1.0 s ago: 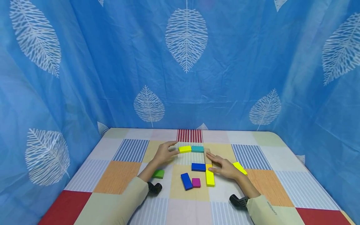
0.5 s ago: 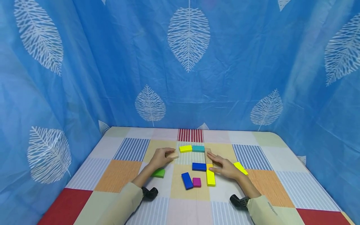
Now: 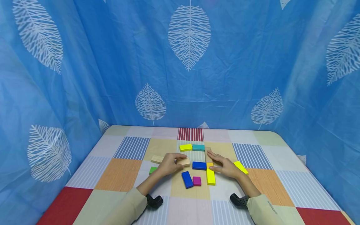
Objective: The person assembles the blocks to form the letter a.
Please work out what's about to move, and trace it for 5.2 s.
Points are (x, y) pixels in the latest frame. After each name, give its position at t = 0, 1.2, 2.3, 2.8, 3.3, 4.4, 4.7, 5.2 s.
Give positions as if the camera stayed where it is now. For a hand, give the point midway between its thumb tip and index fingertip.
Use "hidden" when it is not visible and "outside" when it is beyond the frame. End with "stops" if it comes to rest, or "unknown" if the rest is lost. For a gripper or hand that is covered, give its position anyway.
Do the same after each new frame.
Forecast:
pale wooden block: (157, 159) (157, 159) (157, 159) (157, 159) hidden (169, 186) stops
green rectangular block: (154, 170) (154, 170) (154, 170) (154, 170) hidden (167, 199) stops
blue rectangular block: (187, 179) (187, 179) (191, 184) (198, 205) stops
magenta square block: (197, 181) (197, 181) (199, 185) (208, 207) stops
left hand: (187, 162) (190, 164) (202, 187) (210, 208) (176, 163) (171, 186) (169, 182) (171, 189)

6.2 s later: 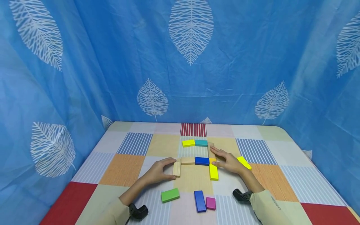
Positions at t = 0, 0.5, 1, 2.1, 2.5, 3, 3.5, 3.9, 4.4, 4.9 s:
green rectangular block: (170, 195) (170, 195) (170, 195) (181, 192) (184, 192) (185, 186) stops
left hand: (177, 169) (177, 170) (176, 170) (185, 191) (186, 193) (185, 185) (178, 165) stops

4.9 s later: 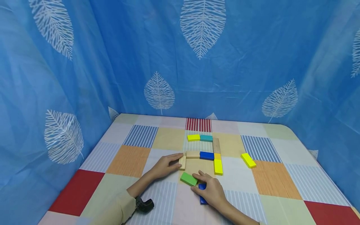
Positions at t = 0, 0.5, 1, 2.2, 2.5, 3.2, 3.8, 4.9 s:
blue rectangular block: (203, 194) (203, 194) (203, 194) (204, 193) (206, 188) (208, 186) (207, 183) (206, 182)
magenta square block: (215, 196) (215, 196) (215, 196) (215, 196) (215, 193) (219, 190) stops
right hand: (193, 182) (193, 181) (193, 180) (202, 191) (204, 190) (208, 187) (207, 183) (207, 182)

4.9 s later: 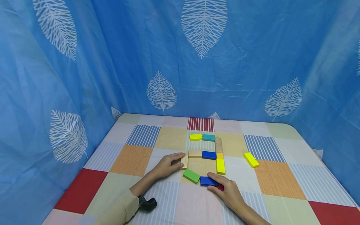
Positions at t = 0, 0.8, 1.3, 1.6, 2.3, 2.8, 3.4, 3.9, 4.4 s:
magenta square block: (221, 187) (223, 182) stops
right hand: (209, 181) (225, 185) (225, 182) (225, 181) (228, 170) (223, 160) (225, 162) (222, 168) (223, 167)

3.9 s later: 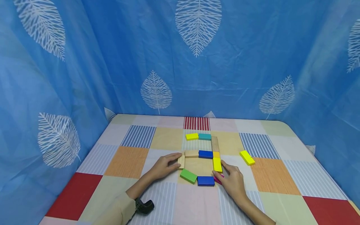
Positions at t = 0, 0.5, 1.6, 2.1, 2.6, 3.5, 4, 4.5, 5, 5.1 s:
right hand: (219, 167) (219, 166) (220, 169) (220, 170) (220, 169) (225, 176) (225, 177) (221, 175) (192, 178) (191, 178)

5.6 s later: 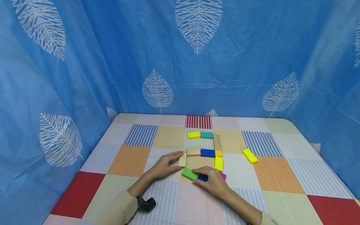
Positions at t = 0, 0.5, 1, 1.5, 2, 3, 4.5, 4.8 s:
right hand: (193, 177) (192, 177) (195, 177) (202, 181) (201, 181) (222, 180) (224, 178) (226, 169)

